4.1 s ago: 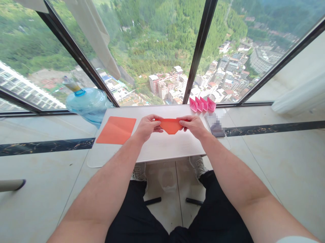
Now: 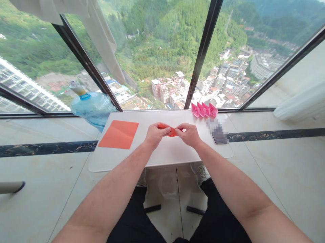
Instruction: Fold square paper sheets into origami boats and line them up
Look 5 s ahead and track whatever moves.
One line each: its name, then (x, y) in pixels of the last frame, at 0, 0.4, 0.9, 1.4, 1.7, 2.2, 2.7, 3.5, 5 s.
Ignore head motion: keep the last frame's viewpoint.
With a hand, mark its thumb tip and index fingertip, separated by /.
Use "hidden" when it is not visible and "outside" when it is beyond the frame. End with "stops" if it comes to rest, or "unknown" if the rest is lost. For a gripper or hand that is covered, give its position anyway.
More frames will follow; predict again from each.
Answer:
folded orange origami paper: (172, 132) (173, 133) (173, 132) (172, 131) (172, 132) (171, 132) (169, 130) (165, 128) (172, 128)
left hand: (174, 129)/(170, 128) (173, 126)/(169, 127) (173, 126)/(168, 126) (168, 123)/(167, 126) (170, 123)/(167, 126) (171, 127)/(168, 128) (171, 126)/(168, 127) (165, 123)/(162, 124) (174, 127)/(174, 122)

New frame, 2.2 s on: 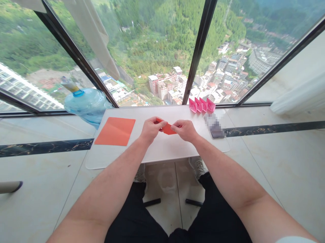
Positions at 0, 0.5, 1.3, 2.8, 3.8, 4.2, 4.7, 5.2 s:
folded orange origami paper: (168, 128) (166, 126) (162, 124) (169, 124) (170, 129) (169, 127) (168, 122) (169, 122)
left hand: (168, 123)/(165, 124) (168, 122)/(165, 123) (161, 119)/(159, 120) (170, 122)/(171, 118) (169, 128)/(170, 126) (167, 126)/(168, 121) (164, 122)/(164, 113) (162, 121)/(163, 113)
right hand: (172, 127)/(172, 130) (173, 125)/(173, 129) (174, 126)/(174, 129) (170, 125)/(170, 125) (173, 128)/(171, 123) (175, 127)/(170, 121) (177, 124)/(169, 116) (179, 124)/(170, 115)

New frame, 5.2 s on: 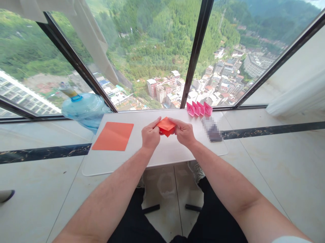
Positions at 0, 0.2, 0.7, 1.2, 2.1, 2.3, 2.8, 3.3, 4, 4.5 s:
left hand: (160, 126)/(161, 117) (161, 125)/(161, 117) (162, 124)/(164, 122) (165, 126)/(163, 123) (168, 128)/(163, 123) (168, 129)/(164, 123) (168, 129)/(165, 123) (170, 129)/(166, 127) (170, 129)/(166, 129) (168, 127)/(164, 126)
right hand: (177, 128)/(168, 120) (177, 128)/(168, 120) (173, 128)/(168, 123) (169, 129)/(167, 121) (168, 130)/(167, 125) (169, 130)/(168, 126) (169, 130)/(169, 126) (169, 130)/(173, 129) (169, 130)/(170, 128) (169, 129)/(170, 130)

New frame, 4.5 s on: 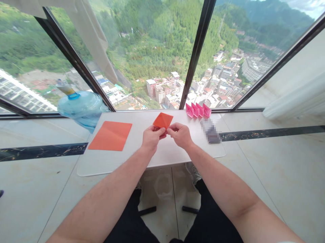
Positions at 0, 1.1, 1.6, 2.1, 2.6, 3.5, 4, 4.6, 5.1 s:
folded orange origami paper: (163, 122) (165, 123) (164, 121) (161, 124) (162, 126) (162, 127) (161, 128) stops
left hand: (167, 128)/(163, 127) (169, 131)/(167, 129) (168, 129)/(165, 128) (167, 127)/(163, 126) (160, 123)/(156, 124) (158, 130)/(157, 129) (158, 133)/(159, 129) (161, 131)/(161, 129) (165, 132)/(163, 131)
right hand: (168, 130)/(169, 131) (174, 121)/(173, 118) (166, 129)/(169, 131) (165, 132)/(169, 135) (164, 133)/(168, 136) (166, 134)/(171, 136) (166, 135)/(170, 137) (169, 131)/(167, 126) (167, 129)/(167, 131)

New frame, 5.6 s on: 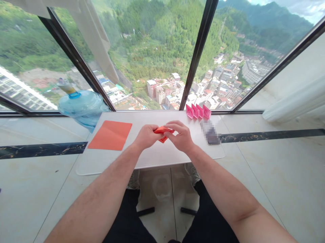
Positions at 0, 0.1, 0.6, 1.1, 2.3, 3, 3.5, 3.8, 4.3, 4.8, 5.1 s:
folded orange origami paper: (163, 134) (164, 135) (165, 138) (164, 137) (166, 137) (167, 136) (167, 137) (168, 136) (166, 132) (166, 135) (169, 144)
left hand: (166, 135)/(162, 138) (166, 136)/(162, 139) (166, 140)/(164, 142) (166, 138)/(160, 141) (167, 139)/(162, 142) (169, 135)/(164, 138) (168, 135)/(163, 138) (168, 135)/(162, 136) (165, 132)/(161, 132) (165, 134)/(162, 130) (164, 145)/(166, 145)
right hand: (166, 131)/(164, 128) (166, 132)/(163, 132) (167, 135)/(162, 137) (167, 134)/(166, 135) (164, 135)/(164, 134) (166, 131)/(167, 133) (168, 130)/(169, 131) (170, 129)/(171, 130) (172, 129)/(173, 132) (172, 131)/(174, 135) (174, 141)/(174, 139)

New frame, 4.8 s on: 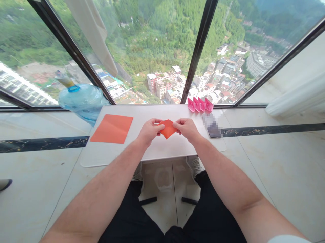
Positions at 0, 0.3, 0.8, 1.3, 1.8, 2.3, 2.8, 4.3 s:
folded orange origami paper: (168, 128) (170, 138) stops
left hand: (166, 127)/(164, 123) (165, 138)/(168, 138) (166, 143)/(167, 143) (167, 143)/(165, 147) (164, 141)/(164, 145) (163, 139)/(165, 139) (162, 138)/(164, 139) (161, 135)/(162, 135)
right hand: (173, 125)/(175, 128) (175, 134)/(175, 133) (178, 141)/(174, 141) (179, 138)/(177, 142) (179, 137)/(178, 141) (181, 136)/(177, 138) (181, 135)/(178, 137) (179, 134)/(177, 135)

